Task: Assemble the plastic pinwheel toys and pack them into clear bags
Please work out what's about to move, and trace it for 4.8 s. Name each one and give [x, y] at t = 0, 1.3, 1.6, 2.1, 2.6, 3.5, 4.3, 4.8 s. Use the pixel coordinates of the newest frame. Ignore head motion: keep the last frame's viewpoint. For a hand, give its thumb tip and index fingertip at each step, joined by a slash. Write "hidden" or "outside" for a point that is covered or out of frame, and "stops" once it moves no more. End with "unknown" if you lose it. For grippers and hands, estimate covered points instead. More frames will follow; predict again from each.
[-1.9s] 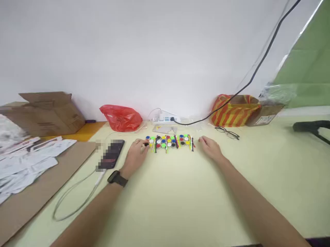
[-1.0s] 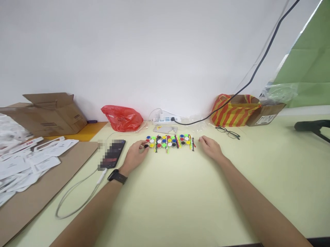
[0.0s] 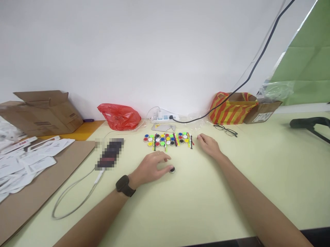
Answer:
black round spinner base: [172, 169] [172, 168] [172, 168] [172, 168] [172, 168] [172, 168] [176, 164] [178, 165]
black plastic arrow: [155, 143] [155, 143] [155, 143] [154, 144] [153, 144] [174, 155] [170, 162] [173, 165]
left hand: [171, 166]/[171, 162] [155, 153]/[155, 151] [155, 151]/[153, 154] [153, 152]/[152, 154] [152, 151]/[150, 154] [172, 165]/[169, 161] [180, 171]/[178, 155] [178, 168]/[180, 166]
right hand: [199, 137]/[198, 141] [199, 137]/[198, 142] [199, 138]/[198, 142] [199, 138]/[198, 142] [199, 138]/[198, 142] [178, 148]/[178, 150] [178, 163]/[182, 160] [182, 165]/[183, 161]

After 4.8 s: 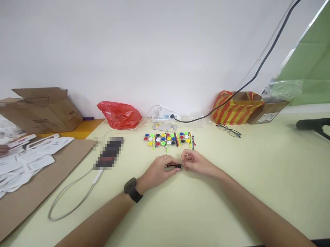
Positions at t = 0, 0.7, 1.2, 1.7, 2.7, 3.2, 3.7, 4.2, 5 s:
white plastic arrow: hidden hidden hidden hidden hidden hidden [148, 139] [147, 144] [149, 154]
left hand: [179, 170]/[181, 167] [179, 173]/[178, 171] [160, 146]/[161, 145] [150, 146]/[152, 142] [152, 148]/[151, 150] [151, 146]/[150, 148] [147, 146]/[145, 151] [148, 149]/[144, 154] [148, 153]/[143, 158]
right hand: [183, 167]/[184, 162] [180, 165]/[181, 165] [191, 145]/[191, 155] [192, 144]/[191, 152] [191, 143]/[190, 152] [191, 143]/[191, 152] [191, 144]/[190, 152] [189, 146]/[188, 154] [187, 148]/[186, 156]

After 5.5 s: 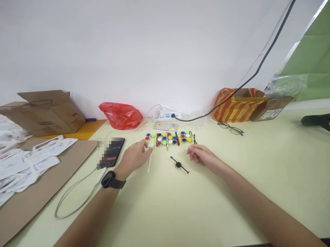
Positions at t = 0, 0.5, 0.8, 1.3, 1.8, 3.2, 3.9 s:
black round spinner base: [178, 165] [179, 165] [187, 161] [206, 158] stops
black plastic arrow: [179, 165] [179, 164] [184, 157] [203, 154] [208, 160] stops
white round spinner base: [151, 145] [149, 149] [169, 157] [177, 167] stops
white plastic arrow: [150, 164] [150, 164] hidden hidden hidden [171, 160] [175, 164]
left hand: [152, 148]/[148, 150] [152, 149]/[153, 149] [170, 159]/[172, 156] [163, 156]/[157, 157] [155, 160]/[153, 166] [166, 161]/[166, 162] [177, 166]/[179, 168]
right hand: [189, 148]/[188, 155] [182, 174]/[173, 164] [190, 166]/[186, 165] [207, 162]/[197, 151] [181, 182]/[174, 171] [180, 164]/[177, 168] [179, 160]/[178, 165]

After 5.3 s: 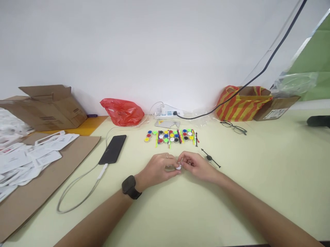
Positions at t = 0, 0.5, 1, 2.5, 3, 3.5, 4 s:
white round spinner base: [178, 167] [178, 167] [211, 159] stops
white plastic arrow: [175, 165] [176, 165] [210, 156] stops
yellow plastic arrow: [156, 141] [156, 141] [156, 141] [156, 141] [155, 141] [152, 142] [150, 147]
left hand: [181, 172]/[179, 171] [182, 175]/[179, 171] [171, 157]/[173, 149] [152, 143]/[153, 141] [153, 144]/[156, 140] [151, 143]/[153, 144] [154, 143]/[157, 143]
right hand: [180, 163]/[179, 164] [182, 163]/[181, 166] [190, 147]/[184, 151] [192, 151]/[195, 154] [192, 151]/[196, 155] [190, 153]/[191, 155] [187, 170]/[183, 173]

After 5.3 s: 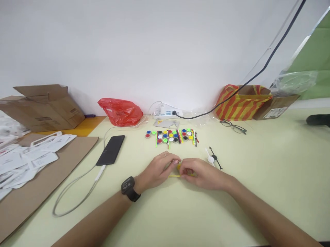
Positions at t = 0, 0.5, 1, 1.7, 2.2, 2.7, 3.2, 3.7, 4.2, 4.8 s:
yellow plastic arrow: [175, 176] [174, 164] [174, 166] [174, 167] [183, 168] hidden hidden hidden [180, 170] [180, 170]
green plastic arrow: hidden [156, 139] [156, 139] [156, 139] [156, 139] [156, 140] [156, 142] [156, 143] [156, 148] [145, 140]
left hand: [176, 163]/[182, 164] [176, 165]/[180, 164] [176, 168]/[179, 168] [177, 169]/[180, 170] [181, 173]/[179, 174] [165, 149]/[162, 155] [151, 141]/[151, 140] [154, 145]/[160, 141] [154, 146]/[157, 145] [148, 137]/[148, 137]
right hand: [186, 177]/[185, 179] [182, 160]/[181, 163] [180, 163]/[179, 166] [183, 165]/[181, 167] [185, 167]/[181, 170] [187, 153]/[185, 161] [192, 146]/[190, 158] [190, 148]/[190, 160] [190, 149]/[190, 160] [189, 151]/[189, 163]

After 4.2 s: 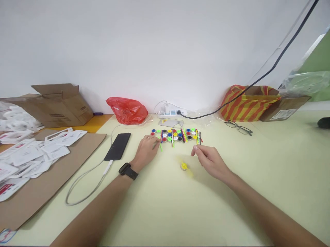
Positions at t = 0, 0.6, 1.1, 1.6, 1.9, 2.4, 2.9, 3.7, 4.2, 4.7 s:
yellow plastic arrow: [185, 167] [185, 167] [185, 167] [185, 167] [185, 167] [185, 167] [185, 167] [188, 176] hidden hidden
green round spinner base: [158, 131] [158, 131] [158, 131] [158, 131] [158, 131] [158, 131] [157, 138] [154, 142] [185, 172] [185, 169]
green plastic arrow: [160, 146] [150, 138] [153, 135] [153, 134] [153, 135] [153, 136] [154, 142] [157, 153] [173, 181] [183, 163]
left hand: [158, 143]/[161, 143] [153, 135]/[153, 135] [150, 140]/[155, 136] [150, 141]/[156, 137] [150, 142]/[157, 138] [149, 144]/[157, 138] [148, 139]/[155, 140] [157, 143]/[157, 141] [183, 176]/[183, 176] [176, 158]/[174, 164]
right hand: [194, 147]/[194, 159] [193, 150]/[193, 161] [192, 152]/[193, 163] [191, 153]/[200, 164] [190, 154]/[200, 164] [190, 155]/[201, 164] [190, 156]/[200, 165] [187, 169]/[183, 170] [206, 159]/[201, 160] [188, 172]/[190, 172]

